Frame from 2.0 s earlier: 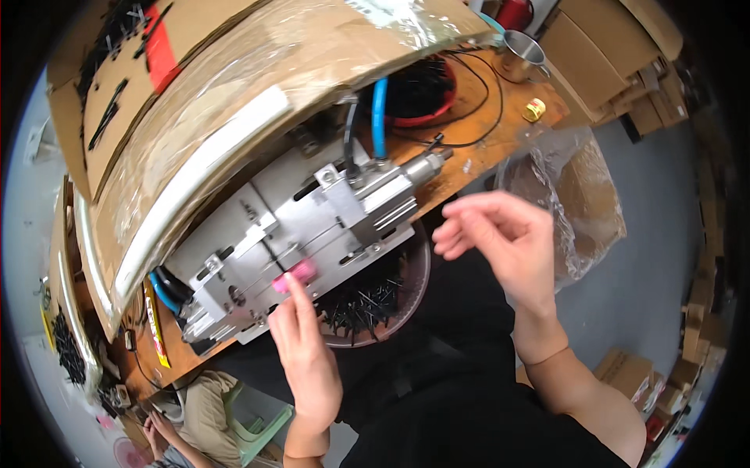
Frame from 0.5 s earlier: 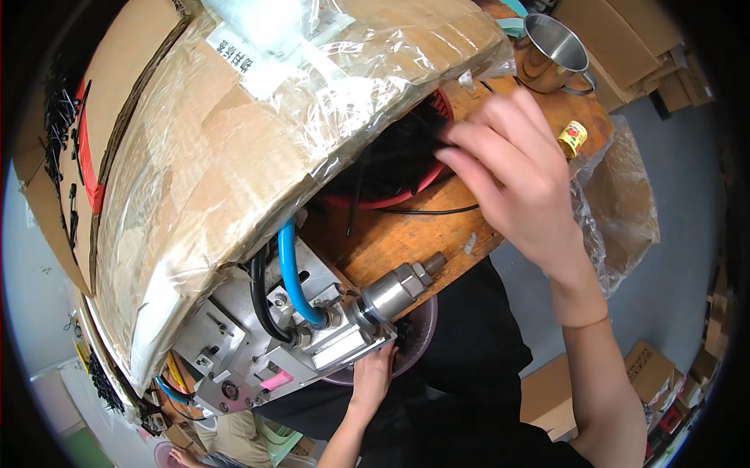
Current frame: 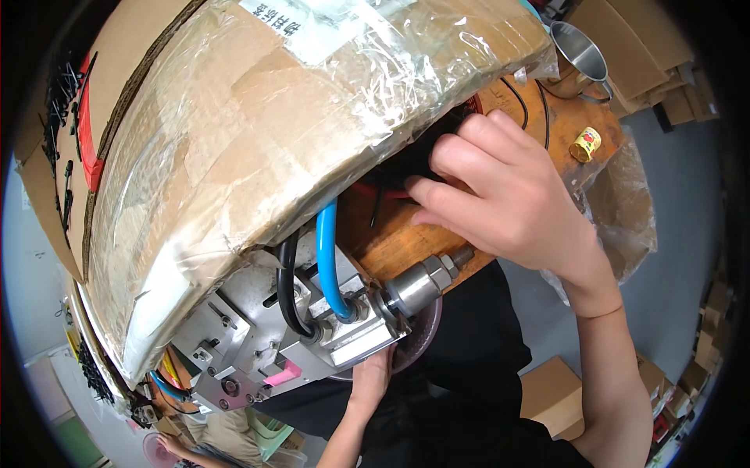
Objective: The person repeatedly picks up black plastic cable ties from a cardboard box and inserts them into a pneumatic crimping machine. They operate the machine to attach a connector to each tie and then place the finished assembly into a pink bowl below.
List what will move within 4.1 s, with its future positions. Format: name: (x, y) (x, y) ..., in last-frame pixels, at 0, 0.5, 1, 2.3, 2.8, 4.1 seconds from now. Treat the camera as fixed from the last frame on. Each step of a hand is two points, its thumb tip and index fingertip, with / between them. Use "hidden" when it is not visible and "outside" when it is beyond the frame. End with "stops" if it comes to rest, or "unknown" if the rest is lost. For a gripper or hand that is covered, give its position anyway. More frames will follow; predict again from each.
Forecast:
translucent pink bowl: (393, 331) (394, 333) (392, 333) (386, 332) (386, 332) (373, 315)
left hand: (393, 348)/(392, 329) (392, 346)/(392, 328) (393, 350)/(399, 331) (399, 352)/(408, 335) (398, 353)/(403, 335) (305, 310)/(298, 300)
right hand: (437, 213)/(428, 187) (403, 160)/(396, 146) (460, 198)/(459, 181) (377, 264)/(346, 220) (457, 276)/(441, 235) (401, 359)/(406, 346)

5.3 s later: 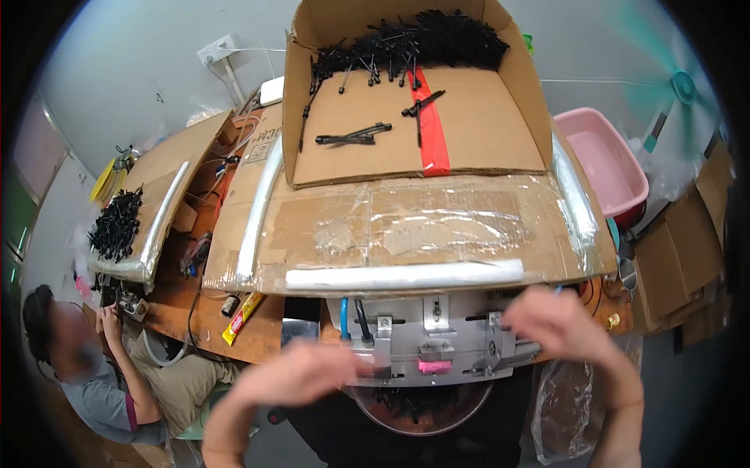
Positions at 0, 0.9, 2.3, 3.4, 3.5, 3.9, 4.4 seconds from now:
bunch of black cable ties: (381, 49) (382, 48) (386, 61) (450, 129) (449, 129) (421, 159) (421, 159)
left hand: (351, 383)/(373, 365) (335, 43)/(313, 50) (385, 58)/(362, 48) (436, 140)/(413, 103) (410, 145)/(402, 99) (270, 186)/(291, 163) (339, 227)/(342, 216)
right hand: (513, 331)/(511, 323) (416, 38)/(431, 54) (386, 73)/(395, 85) (448, 171)/(462, 172) (472, 178)/(481, 168) (498, 279)/(491, 255) (421, 421)/(422, 422)

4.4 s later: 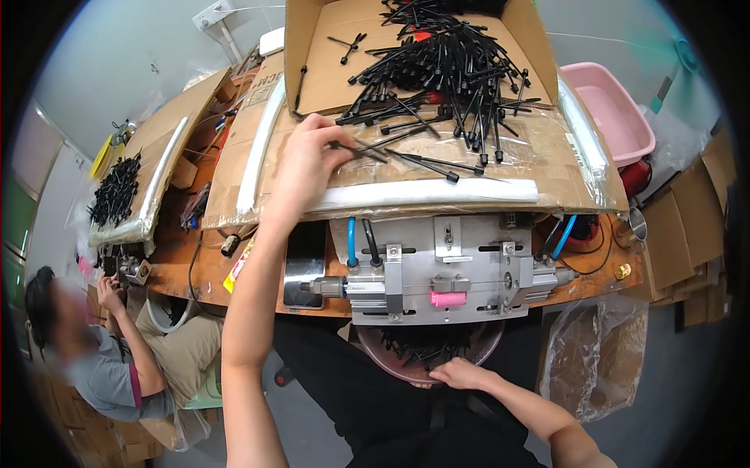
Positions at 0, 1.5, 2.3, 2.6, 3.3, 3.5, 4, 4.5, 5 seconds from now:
black cable tie: hidden (356, 149) (452, 283) (453, 282) hidden hidden hidden hidden hidden
black cable tie: hidden hidden (599, 174) (603, 197) (453, 297) (452, 296) hidden hidden hidden
black cable tie: hidden (405, 183) (405, 183) (405, 183) (405, 183) (405, 183) (424, 134) (367, 188) (451, 287)
black cable tie: hidden (441, 154) (441, 154) (441, 154) (441, 154) (441, 154) (441, 154) (458, 148) (473, 231)
left hand: (347, 156)/(350, 145) (357, 184)/(357, 124) (442, 336)/(454, 299) (439, 336)/(456, 295) (420, 350)/(427, 308) (416, 346)/(425, 304) (396, 135)/(408, 129) (346, 226)/(363, 193) (443, 338)/(453, 298)
right hand: (431, 374)/(432, 375) (456, 72)/(453, 70) (619, 219)/(605, 192) (601, 247)/(597, 225) (448, 340)/(453, 300) (447, 339)/(452, 297) (493, 169)/(486, 154) (473, 142)/(459, 133) (526, 79)/(512, 49)

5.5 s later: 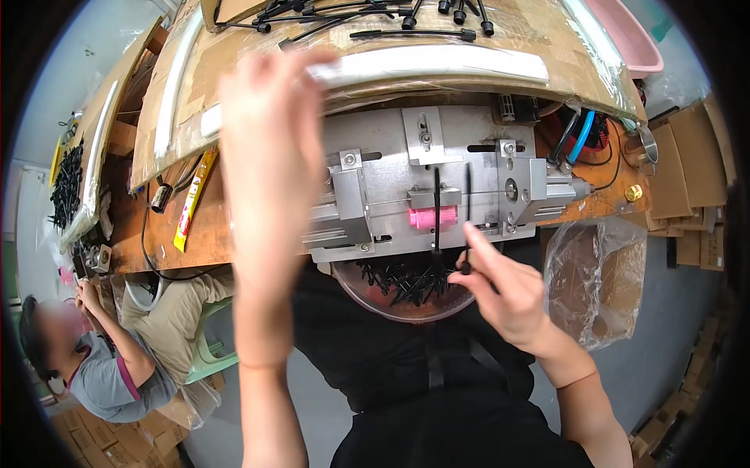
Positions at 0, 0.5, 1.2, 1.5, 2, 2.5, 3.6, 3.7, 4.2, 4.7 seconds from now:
black cable tie: (468, 218) (429, 219) hidden hidden hidden hidden hidden hidden hidden hidden
black cable tie: (319, 28) (302, 45) (405, 201) (436, 193) hidden hidden hidden hidden hidden hidden
black cable tie: hidden outside outside (635, 38) (438, 224) (435, 215) hidden hidden hidden hidden
black cable tie: hidden (217, 33) (217, 33) (217, 33) (228, 30) (276, 87) hidden hidden hidden hidden
black cable tie: (414, 33) (414, 33) (414, 33) (414, 33) (414, 33) (414, 33) (429, 214) (430, 210) hidden hidden
black cable tie: hidden (278, 23) (278, 23) (278, 23) (278, 23) (278, 23) (291, 31) (280, 49) (429, 200) (437, 212)
black cable tie: hidden hidden hidden hidden hidden (403, 6) (403, 6) (403, 6) (446, 119) (468, 219)
left hand: (309, 83)/(321, 61) (268, 83)/(286, 73) (406, 282)/(414, 226) (422, 268)/(438, 212) (247, 32)/(224, 19) (302, 178)/(288, 134) (239, 55)/(250, 46) (233, 94)/(252, 69) (419, 278)/(433, 220) (332, 75)/(353, 26)
right hand: (455, 274)/(468, 224) (447, 232)/(440, 171) outside (634, 105)/(626, 64) (442, 275)/(441, 226) (476, 68)/(473, 38) (433, 269)/(431, 221) (437, 266)/(426, 215) outside (461, 277)/(462, 247)

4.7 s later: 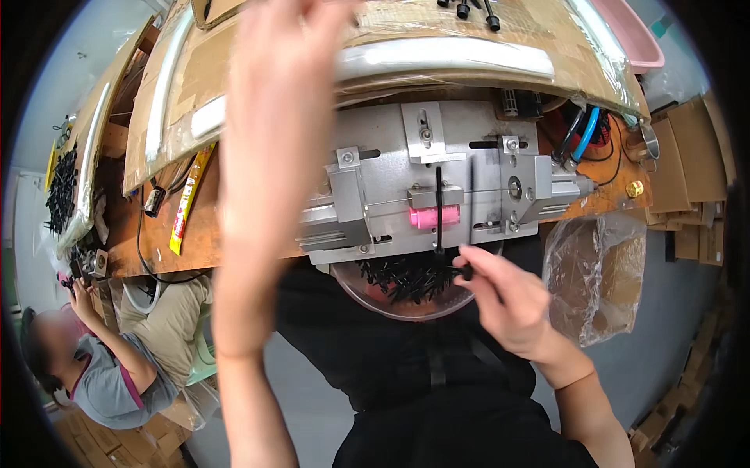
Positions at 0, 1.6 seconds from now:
left hand: (334, 71)/(356, 22) (429, 264)/(436, 210)
right hand: (464, 276)/(466, 246) outside

